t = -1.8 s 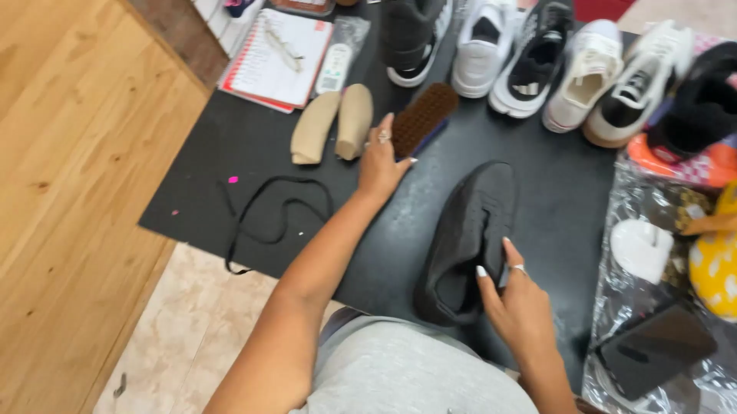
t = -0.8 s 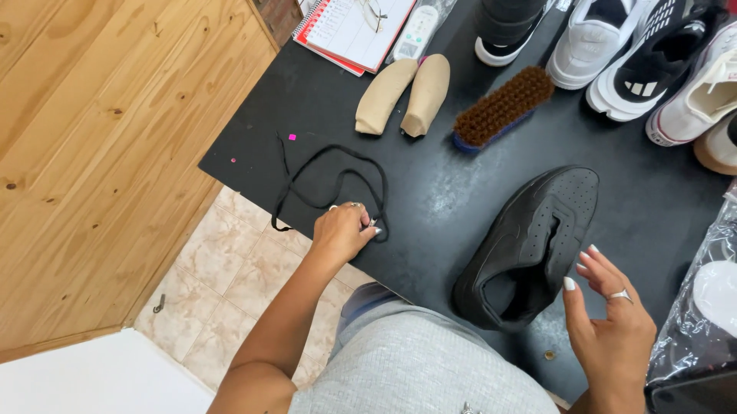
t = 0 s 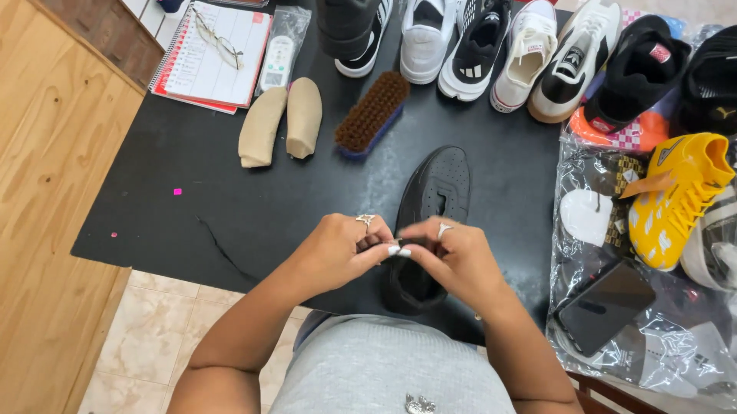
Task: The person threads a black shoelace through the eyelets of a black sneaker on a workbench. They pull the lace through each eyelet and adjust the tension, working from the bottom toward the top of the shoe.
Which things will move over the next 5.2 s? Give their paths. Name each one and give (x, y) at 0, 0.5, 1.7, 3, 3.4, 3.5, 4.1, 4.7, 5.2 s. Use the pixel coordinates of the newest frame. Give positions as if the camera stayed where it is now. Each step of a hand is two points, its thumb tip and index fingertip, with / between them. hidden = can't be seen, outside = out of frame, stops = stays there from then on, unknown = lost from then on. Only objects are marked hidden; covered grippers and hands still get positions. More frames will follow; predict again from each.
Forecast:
black shoelace: (386, 244) (377, 225) (454, 164) (542, 120) (544, 137) (543, 136) (518, 155) (452, 174) (454, 174)
left hand: (388, 248)/(388, 247) (413, 253)/(402, 248) (448, 193)/(447, 223) (420, 172)/(409, 204) (388, 175)/(382, 198) (386, 176)/(381, 199) (345, 171)/(341, 160) (464, 241)/(471, 231) (460, 232)/(459, 226)
right hand: (403, 248)/(401, 236) (406, 239)/(395, 236) (488, 86)/(474, 90) (708, 29)/(691, 41) unknown

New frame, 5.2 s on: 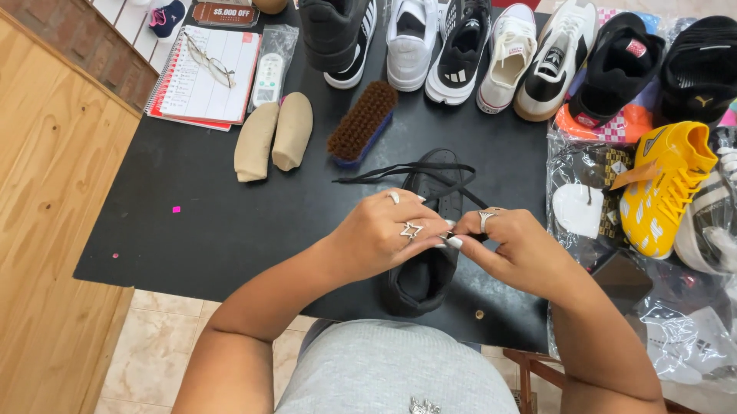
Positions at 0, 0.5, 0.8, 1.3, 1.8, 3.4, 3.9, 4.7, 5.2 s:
black shoelace: (438, 178) (437, 177) (434, 176) (434, 176) (432, 177) (408, 284) (411, 154) (456, 161) (460, 166)
left hand: (445, 235)/(443, 229) (442, 228)/(441, 224) (447, 227)/(447, 221) (441, 231)/(442, 224) (436, 232)/(435, 225) (74, 197)/(72, 227) (54, 81)/(67, 84) (416, 172)/(416, 170) (418, 183)/(417, 185)
right hand: (456, 236)/(456, 246) (457, 235)/(463, 249) (455, 232)/(460, 249) (454, 236)/(459, 251) (455, 240)/(458, 255) (726, 393)/(725, 393) unknown

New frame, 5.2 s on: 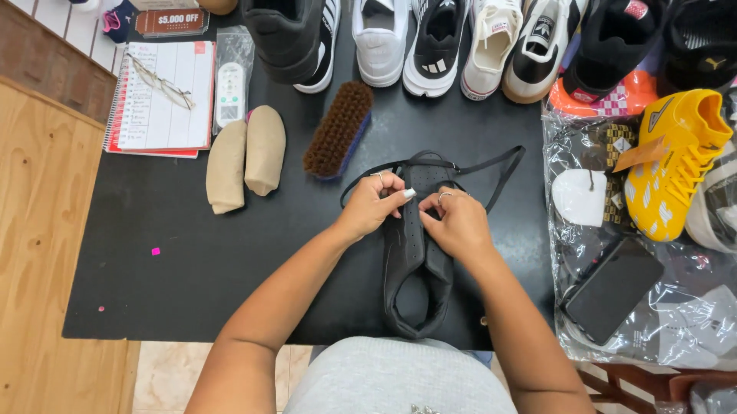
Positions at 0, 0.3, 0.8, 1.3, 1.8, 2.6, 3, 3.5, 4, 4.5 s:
left hand: (409, 194)/(407, 195) (412, 195)/(409, 197) (409, 198)/(401, 200) (416, 204)/(407, 203) (413, 197)/(414, 194) (412, 196)/(410, 195) (409, 197)/(416, 195) (417, 222)/(411, 206) (424, 280)/(412, 208) (409, 250)/(403, 224)

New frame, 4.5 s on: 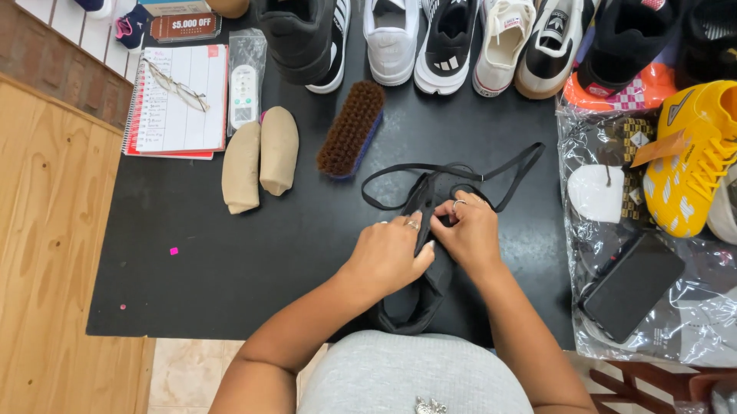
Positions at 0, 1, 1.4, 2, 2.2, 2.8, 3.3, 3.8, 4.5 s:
black sneaker: (426, 250) (436, 251) (438, 251) (447, 251) (446, 256) (444, 264) (437, 261) (433, 253) (433, 252)
black shoelace: (466, 174) (470, 174) (471, 173) (480, 176) (477, 181) (480, 182) (486, 185) (476, 173) (465, 168)
left hand: (423, 247)/(416, 221) (419, 236)/(408, 250) (418, 236)/(408, 250) (448, 288)/(463, 259) (435, 283)/(445, 282) (376, 230)/(379, 222) (444, 228)/(453, 221) (435, 219)/(432, 218) (439, 227)/(441, 221)
right hand: (430, 214)/(440, 218) (435, 228)/(445, 234) (432, 238)/(450, 251) (463, 334)/(481, 349) (471, 331)/(480, 340) (521, 249)/(513, 219) (495, 232)/(496, 211) (472, 216)/(474, 206) (464, 211)/(458, 200)

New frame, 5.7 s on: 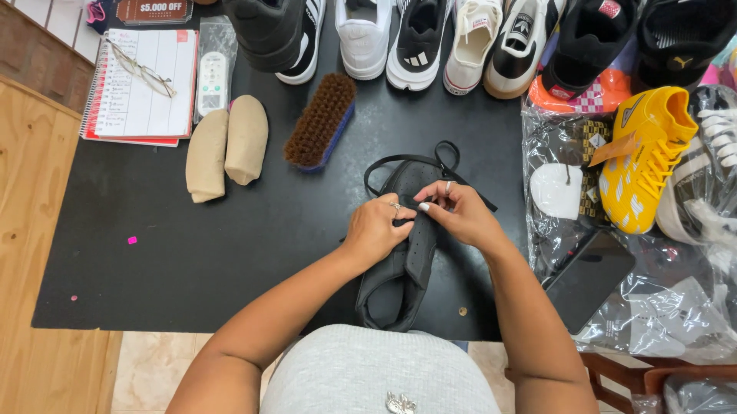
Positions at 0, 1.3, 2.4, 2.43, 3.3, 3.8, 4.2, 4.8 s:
left hand: (412, 224)/(414, 217) (412, 224)/(415, 219) (411, 224)/(414, 222) (411, 224)/(414, 222) (420, 225)/(416, 224) (421, 227)/(419, 226) (424, 229)/(417, 233) (420, 224)/(408, 236)
right hand: (426, 211)/(420, 203) (422, 214)/(416, 211) (411, 261)/(422, 213) (404, 272)/(423, 213) (420, 265)/(444, 213) (435, 266)/(444, 215) (434, 270)/(445, 215) (430, 272)/(438, 217)

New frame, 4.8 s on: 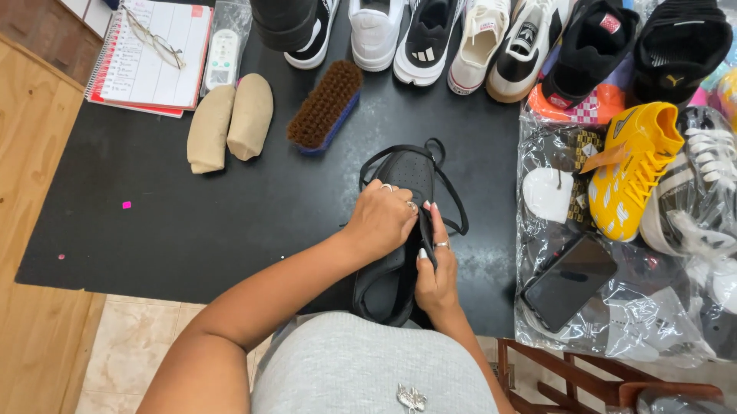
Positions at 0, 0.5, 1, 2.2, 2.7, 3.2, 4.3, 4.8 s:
black shoelace: (421, 153) (413, 157) (397, 163) (393, 168) (397, 165) (385, 160) (404, 193) (402, 196)
left hand: (415, 211)/(403, 222) (421, 321)/(404, 320) (397, 283)/(382, 285) (374, 219)/(381, 208) (400, 215)/(407, 205) (364, 287)/(373, 301) (370, 205)/(374, 217) (398, 254)/(375, 232)
right hand: (421, 256)/(433, 205) (427, 252)/(436, 205) (406, 287)/(400, 275) (380, 238)/(375, 242) (404, 223)/(428, 221) (404, 198)/(390, 192) (444, 189)/(440, 182) (440, 189)/(437, 184)

